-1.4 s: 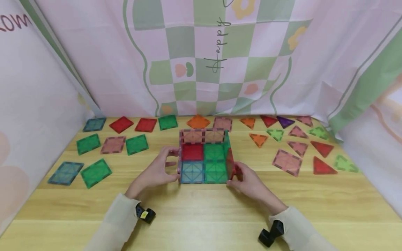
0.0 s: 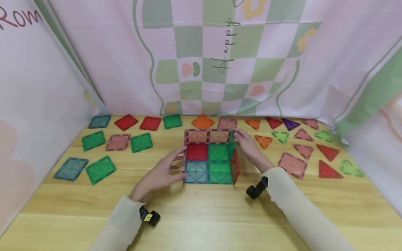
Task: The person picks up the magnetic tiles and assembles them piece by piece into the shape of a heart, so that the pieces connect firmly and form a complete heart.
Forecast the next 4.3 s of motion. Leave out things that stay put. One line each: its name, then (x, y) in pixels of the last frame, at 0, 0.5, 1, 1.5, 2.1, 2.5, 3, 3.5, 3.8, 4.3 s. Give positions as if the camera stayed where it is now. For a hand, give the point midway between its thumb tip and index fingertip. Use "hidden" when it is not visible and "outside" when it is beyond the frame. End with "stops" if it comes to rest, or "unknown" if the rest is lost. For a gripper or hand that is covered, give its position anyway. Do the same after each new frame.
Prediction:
green square magnetic tile: (141, 142) (141, 142) (141, 142) (141, 142) (141, 142) (144, 141) (146, 141) (157, 145) (170, 148) (183, 147)
left hand: (195, 161) (190, 157) (187, 148) (195, 140) (177, 136) (160, 138) (160, 140) (172, 141) (184, 141) (193, 143)
right hand: (242, 131) (244, 133) (251, 149) (251, 164) (249, 167) (248, 166) (244, 169) stops

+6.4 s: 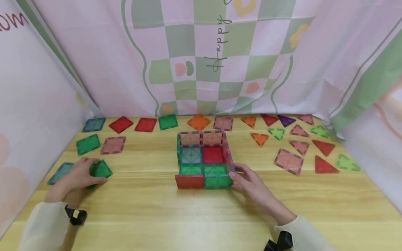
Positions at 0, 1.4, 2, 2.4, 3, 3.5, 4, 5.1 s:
green square magnetic tile: (99, 172) (153, 166) (172, 166) (175, 167) (177, 167) (176, 166) (175, 166) (171, 162)
left hand: (112, 170) (164, 161) (180, 163) (183, 165) (185, 165) (188, 160) (188, 158) (187, 156)

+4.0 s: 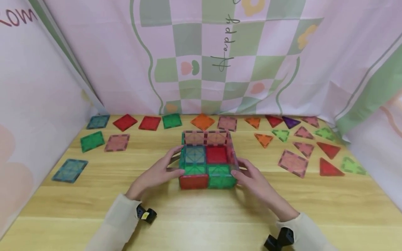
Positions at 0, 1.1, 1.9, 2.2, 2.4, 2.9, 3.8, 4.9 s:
multicolored magnetic tile box: (208, 160) (208, 160) (209, 159) (209, 159) (208, 159) (209, 160) (208, 160) (218, 160)
pink square magnetic tile: (227, 123) (227, 123) (226, 124) (230, 123) (231, 122) (233, 121) (215, 138) (228, 141)
left hand: (192, 158) (192, 156) (192, 156) (191, 156) (192, 156) (192, 156) (192, 156) (202, 157)
right hand: (242, 164) (239, 124) (238, 126) (240, 122) (240, 121) (243, 120) (224, 136) (237, 140)

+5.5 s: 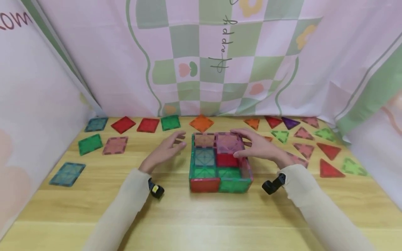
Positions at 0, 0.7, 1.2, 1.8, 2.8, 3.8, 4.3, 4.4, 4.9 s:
orange square magnetic tile: (202, 123) (203, 122) (201, 126) (197, 128) (198, 129) (204, 143) stops
left hand: (195, 137) (214, 123) (210, 127) (204, 129) (205, 129) (208, 139) (146, 138) (129, 141) (82, 164)

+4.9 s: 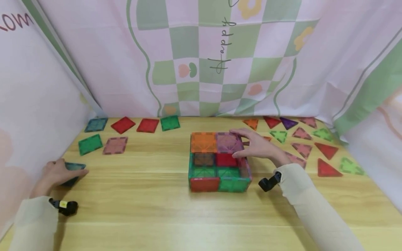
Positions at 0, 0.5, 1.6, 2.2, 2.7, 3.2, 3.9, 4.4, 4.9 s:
blue square magnetic tile: (71, 173) (77, 176) (120, 162) (168, 145) (222, 154) (236, 165) stops
left hand: (82, 164) (86, 168) (133, 157) (179, 145) (231, 153) (246, 167) (206, 147) (136, 134) (129, 146)

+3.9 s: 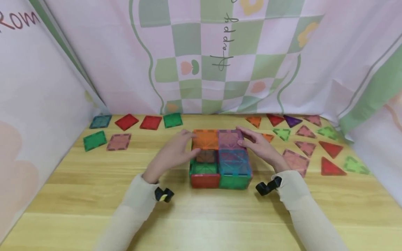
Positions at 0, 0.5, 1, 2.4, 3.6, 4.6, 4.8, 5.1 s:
multicolored magnetic tile box: (220, 160) (220, 159) (220, 159) (220, 160) (220, 159) (219, 158) (218, 152) (217, 142)
pink square magnetic tile: (231, 139) (231, 139) (231, 139) (231, 139) (231, 139) (230, 137) (229, 132) (227, 124)
orange square magnetic tile: (205, 139) (205, 139) (205, 139) (205, 139) (205, 139) (204, 137) (204, 132) (203, 125)
blue square magnetic tile: (234, 162) (234, 162) (234, 162) (234, 162) (234, 162) (234, 158) (232, 152) (230, 141)
pink square magnetic tile: (119, 142) (121, 140) (123, 140) (156, 142) (206, 162) (204, 159) (203, 153) (203, 143)
left hand: (207, 144) (139, 131) (133, 143) (167, 139) (221, 162) (207, 158) (206, 151) (206, 142)
right hand: (245, 133) (245, 134) (245, 134) (246, 134) (246, 133) (250, 158) (248, 151) (246, 142)

